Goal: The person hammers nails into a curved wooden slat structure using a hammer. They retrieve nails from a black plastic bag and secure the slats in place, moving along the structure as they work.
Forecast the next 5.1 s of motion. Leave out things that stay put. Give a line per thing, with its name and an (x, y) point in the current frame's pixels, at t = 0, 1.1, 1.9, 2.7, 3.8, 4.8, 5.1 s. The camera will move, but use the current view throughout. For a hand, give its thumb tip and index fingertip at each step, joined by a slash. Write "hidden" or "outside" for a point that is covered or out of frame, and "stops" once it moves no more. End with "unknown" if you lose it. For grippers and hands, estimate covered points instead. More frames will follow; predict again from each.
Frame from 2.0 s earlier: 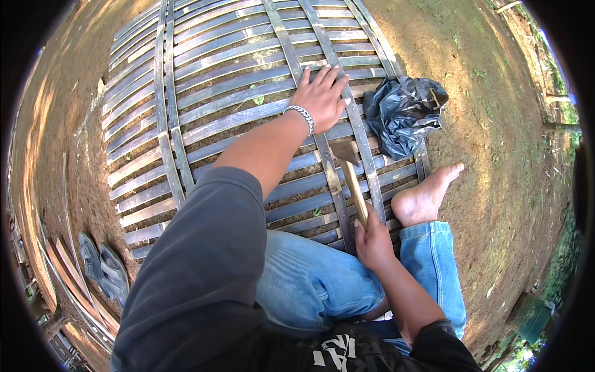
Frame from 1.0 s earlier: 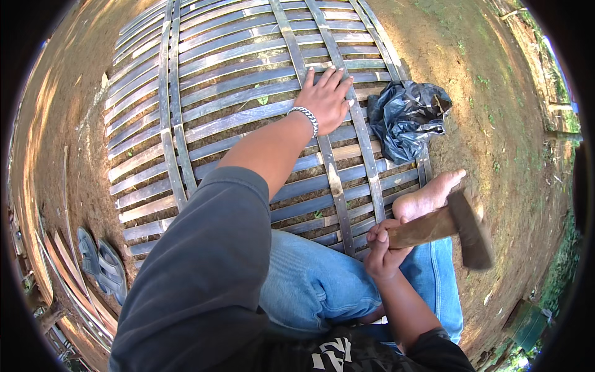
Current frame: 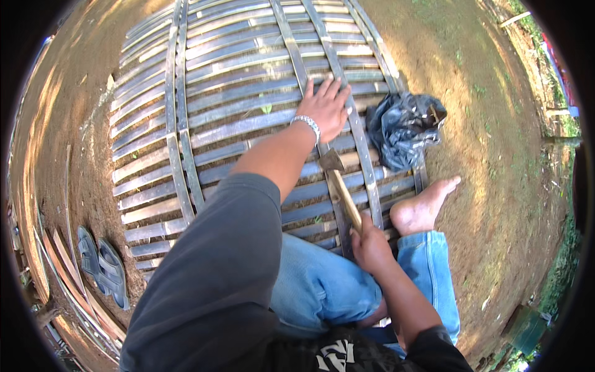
wooden-handled hatchet hammer: (340, 184) (430, 31) (566, 234) (511, 179) (522, 165) (467, 117) (463, 129)
black plastic bag: (404, 128) (404, 128) (404, 128) (411, 122) (414, 14) (208, 30) (208, 30)
left hand: (346, 108)/(346, 84) (218, 219)/(193, 190) (217, 196)/(201, 176) (406, 134)/(410, 135) outside (365, 114)/(367, 107) (373, 141)/(374, 136)
right hand: (354, 232)/(363, 214) outside/(432, 3) (550, 252)/(550, 239) (496, 228)/(489, 218) (504, 203)/(500, 193) (453, 159)/(451, 162) (448, 171)/(444, 172)

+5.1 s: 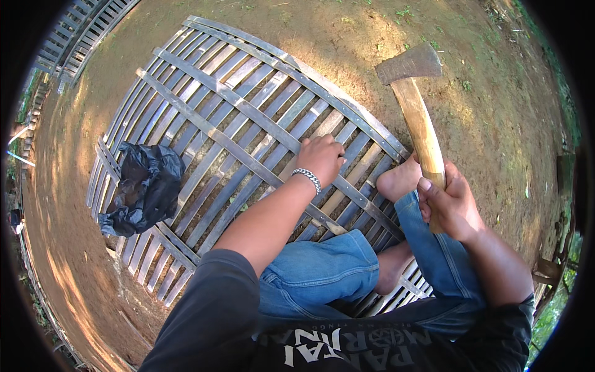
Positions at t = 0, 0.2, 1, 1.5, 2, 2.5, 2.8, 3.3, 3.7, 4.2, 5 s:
wooden-handled hatchet hammer: (416, 116) (410, 120) (372, 122) (366, 143) (362, 124) (370, 132) (366, 130) (358, 139) (338, 147) (332, 163) (337, 155)
small metal nail: hidden hidden hidden hidden hidden (335, 151) (319, 144) (306, 149) stops
left hand: (342, 160)/(339, 153) (343, 157)/(340, 156) (288, 141)/(287, 139) (306, 167)/(306, 160) (332, 167)/(325, 155) (334, 155)/(336, 150) (315, 149)/(316, 145) (304, 150)/(301, 148) stops
right hand: (421, 179)/(419, 171) (414, 185)/(412, 174) (364, 171)/(368, 167) (345, 183)/(353, 176) (335, 164)/(343, 155) (343, 153)/(351, 138) (337, 154)/(348, 142) (333, 180)/(344, 171) (343, 197)/(348, 182) (350, 207)/(354, 187) (351, 203)/(354, 181)

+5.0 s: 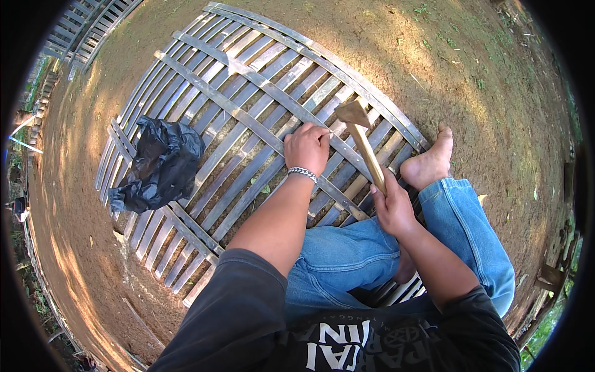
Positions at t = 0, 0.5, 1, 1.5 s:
wooden-handled hatchet hammer: (362, 141) (354, 150) (373, 141) (380, 148)
left hand: (326, 135)/(326, 135) (326, 136)/(325, 136) (310, 95)/(305, 86) (315, 90)/(306, 69)

